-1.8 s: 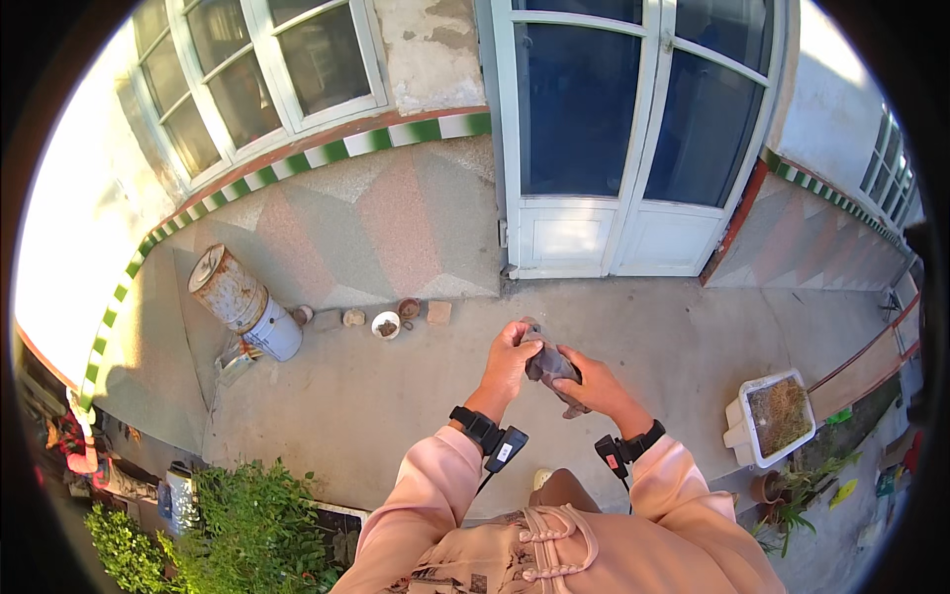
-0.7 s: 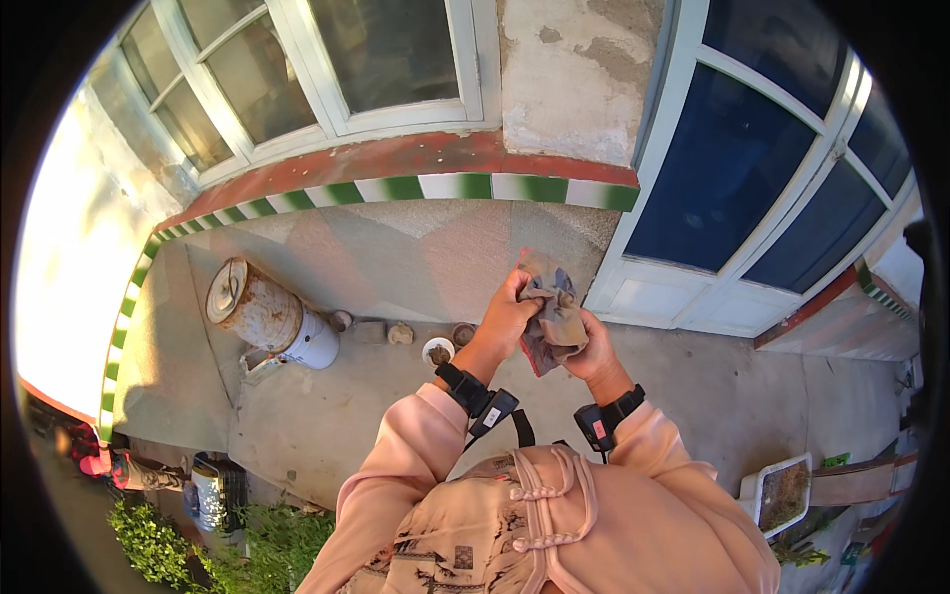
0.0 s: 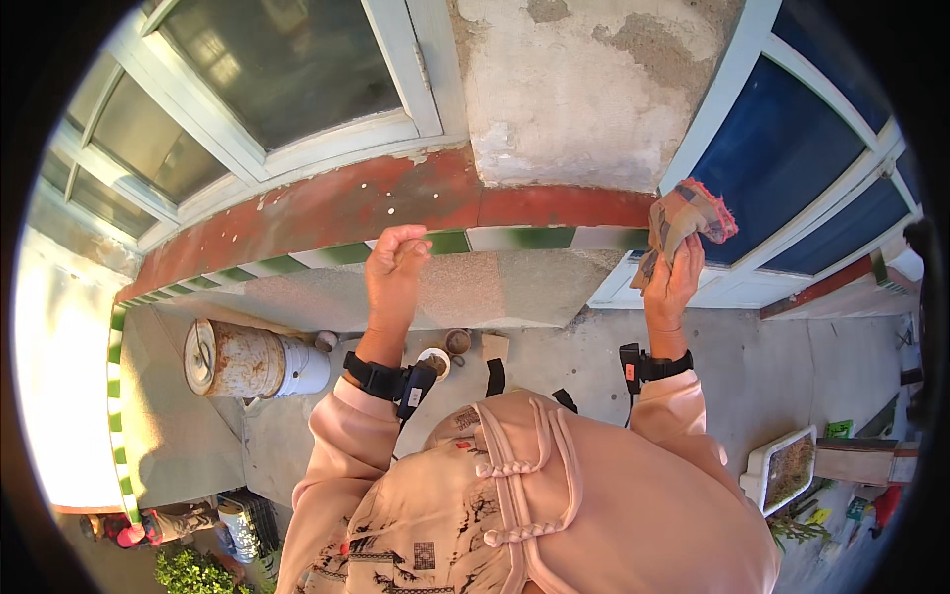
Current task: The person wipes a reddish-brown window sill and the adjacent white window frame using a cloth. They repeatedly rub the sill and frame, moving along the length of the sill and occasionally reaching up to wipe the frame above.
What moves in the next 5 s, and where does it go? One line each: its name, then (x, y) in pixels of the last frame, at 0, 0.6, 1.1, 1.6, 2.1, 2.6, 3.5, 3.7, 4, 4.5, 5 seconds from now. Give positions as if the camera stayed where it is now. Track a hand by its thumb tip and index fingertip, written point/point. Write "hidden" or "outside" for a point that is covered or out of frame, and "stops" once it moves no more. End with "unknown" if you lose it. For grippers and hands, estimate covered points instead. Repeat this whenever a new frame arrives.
pink and gray plaid cloth: (686, 223) (554, 207) (408, 196) (416, 193) (423, 202) (552, 221) (634, 222) (587, 219) (483, 222) (391, 208) (455, 186)
left hand: (421, 246)/(421, 233) (316, 251)/(312, 235) (318, 254)/(317, 237) (314, 256)/(313, 238) (311, 258)/(309, 236) (307, 261)/(304, 237) (302, 264)/(298, 237) (305, 264)/(300, 237) (315, 263)/(311, 234) (252, 257)/(248, 240) (254, 265)/(249, 246)
right hand: (661, 255)/(672, 230) (534, 251)/(546, 230) (372, 227)/(388, 204) (371, 222)/(378, 195) (386, 237)/(385, 209) (524, 242)/(507, 216) (604, 241)/(608, 211) (556, 243)/(564, 214) (456, 236)/(461, 208) (378, 203)/(391, 183) (444, 211)/(450, 164)

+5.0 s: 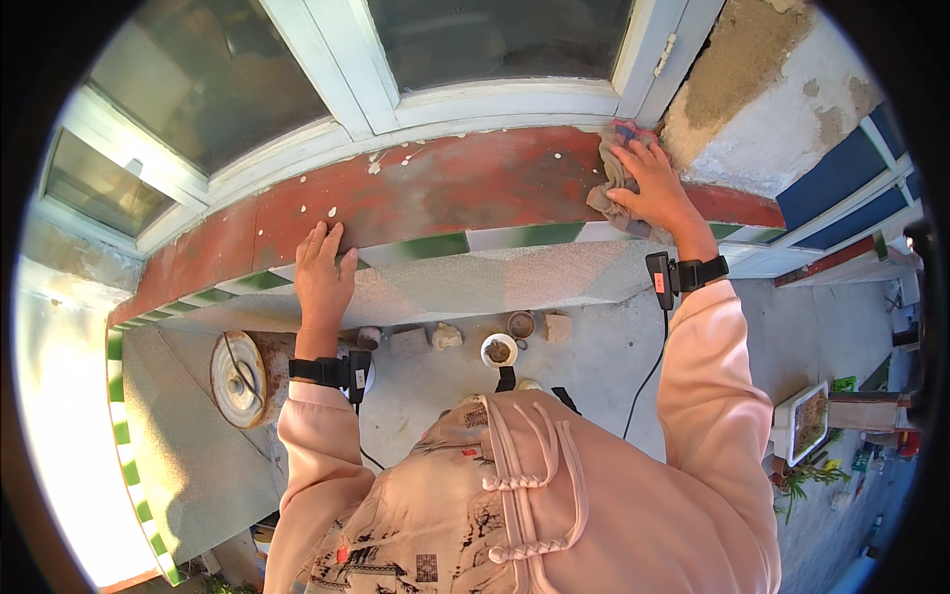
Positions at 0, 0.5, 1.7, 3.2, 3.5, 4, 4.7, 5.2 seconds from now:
pink and gray plaid cloth: (625, 171) (514, 171) (619, 163) (406, 187) (477, 179) (635, 177) (372, 215) (405, 196)
left hand: (349, 252)/(337, 226) (344, 254)/(339, 228) (263, 235)/(261, 224) (265, 235)/(264, 224) (263, 238)/(263, 224) (266, 236)/(263, 225) (325, 222)/(317, 183) (435, 247)/(426, 178)
right hand: (613, 194)/(616, 147) (488, 196)/(494, 161) (579, 162)/(610, 143) (380, 223)/(394, 196) (463, 203)/(469, 179) (610, 180)/(619, 163) (418, 158)/(424, 141) (517, 215)/(515, 202)

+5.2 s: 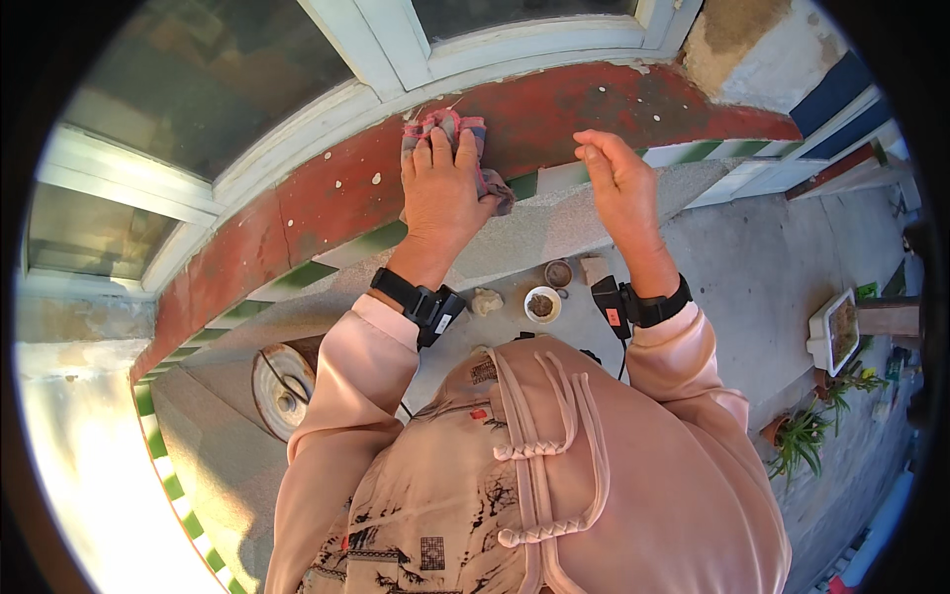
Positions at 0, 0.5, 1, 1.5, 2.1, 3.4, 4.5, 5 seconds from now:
pink and gray plaid cloth: (450, 151) (451, 160) (331, 213) (479, 147) (654, 99) (596, 140) (696, 122) (773, 132)
left hand: (490, 200)/(470, 129) (465, 209)/(466, 147) (340, 257)/(334, 201) (492, 195)/(495, 135) (654, 137)/(662, 97) (523, 137)/(529, 96) (406, 169)/(402, 149) (420, 198)/(416, 180)
right hand: (585, 149)/(579, 137) (573, 152)/(564, 142) (557, 225)/(548, 217) (613, 284)/(606, 275) (698, 323)/(697, 314) (576, 172)/(595, 112) (707, 152)/(692, 130) (779, 145)/(773, 130)

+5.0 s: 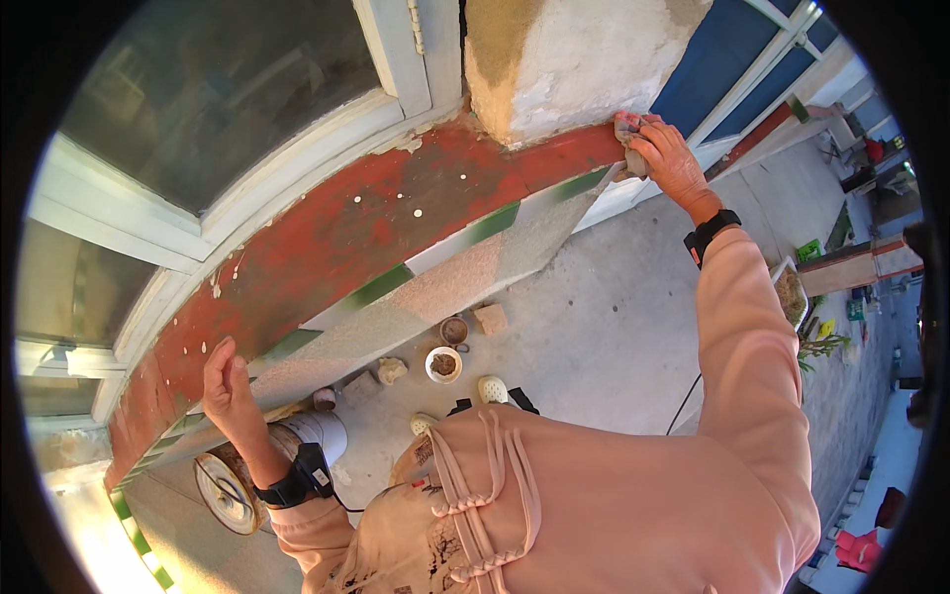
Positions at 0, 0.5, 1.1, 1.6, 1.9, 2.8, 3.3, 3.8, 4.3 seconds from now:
pink and gray plaid cloth: (632, 141) (648, 141) (396, 236) (187, 378) (175, 396) (189, 382) (232, 330) (201, 359) (155, 399)
left hand: (235, 360)/(228, 344) (260, 379)/(253, 363) (241, 440)/(234, 431) (251, 476)/(242, 467) (257, 492)/(247, 482) (213, 403)/(177, 358) (239, 339)/(223, 288) (208, 382)/(188, 320) (156, 403)/(136, 377)
right hand: (645, 154)/(631, 140) (658, 147)/(645, 130) (412, 241)/(392, 235) (206, 385)/(185, 380) (196, 408)/(163, 394) (279, 401)/(267, 393) (260, 421)/(250, 413) (262, 433)/(253, 426) (261, 444)/(252, 436)

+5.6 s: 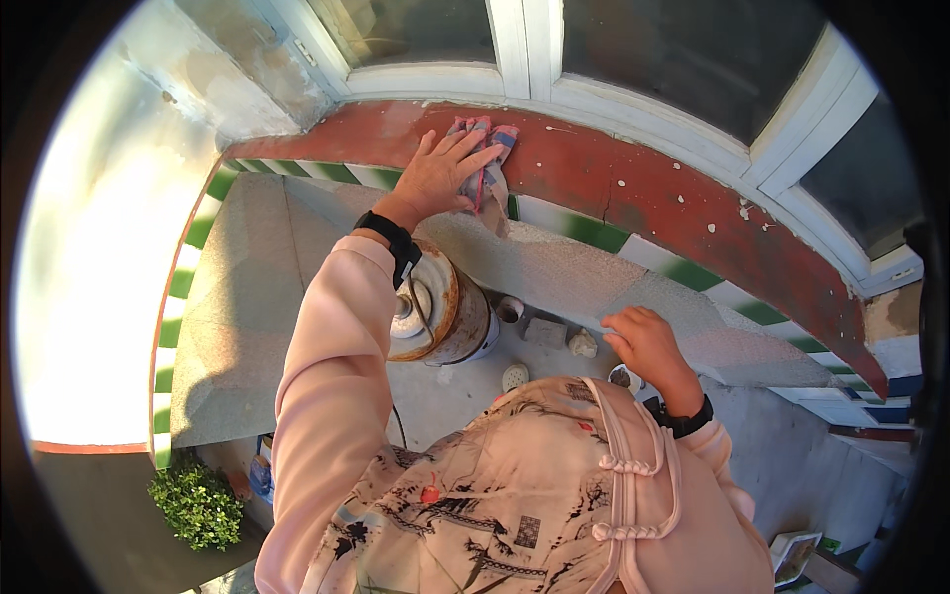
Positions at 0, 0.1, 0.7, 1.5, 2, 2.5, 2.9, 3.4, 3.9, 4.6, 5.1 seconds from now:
pink and gray plaid cloth: (482, 163) (450, 157) (332, 147) (436, 165) (357, 143) (454, 157) (616, 196) (643, 201) (634, 212) (635, 179) (591, 178)
left hand: (463, 206)/(499, 145) (433, 199)/(464, 140) (321, 181)/(340, 128) (431, 171)/(450, 131) (349, 131)/(352, 109) (464, 143)/(462, 115) (645, 207)/(639, 172) (623, 238)/(651, 189) (607, 214)/(629, 188) (601, 225)/(612, 183) (542, 205)/(546, 179)
right hand: (608, 339)/(609, 327) (597, 329)/(597, 317) (584, 319)/(584, 308) (571, 324)/(571, 313) (597, 345)/(599, 335) (594, 346)/(595, 335) (612, 361)/(613, 352) (632, 349)/(634, 338) (643, 342)/(645, 331) (655, 317)/(658, 305) (597, 211)/(592, 183)

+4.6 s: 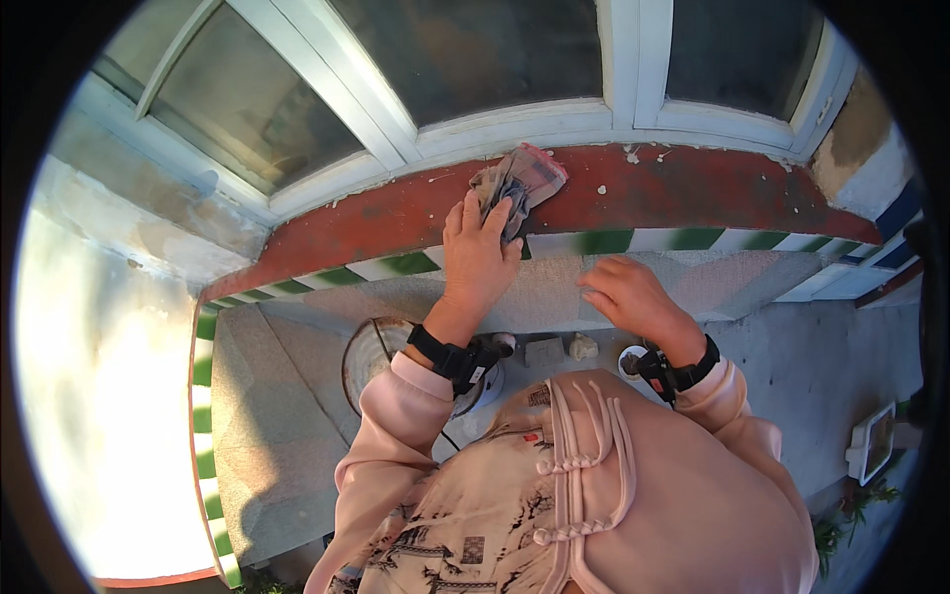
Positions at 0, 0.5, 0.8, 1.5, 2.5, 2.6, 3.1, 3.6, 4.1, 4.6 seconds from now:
pink and gray plaid cloth: (515, 186) (483, 204) (512, 202) (541, 189) hidden hidden hidden hidden hidden hidden
left hand: (505, 240)/(496, 200) (455, 247)/(448, 224) (469, 226)/(467, 206) (536, 176)/(524, 132) (515, 220)/(500, 178) (517, 223)/(501, 181) (519, 232)/(499, 190) (523, 220)/(502, 187) (522, 218)/(506, 187) (532, 227)/(518, 190)
right hand: (586, 296)/(584, 284) (500, 229)/(484, 208) (534, 239)/(515, 213) (558, 222)/(546, 175) unknown

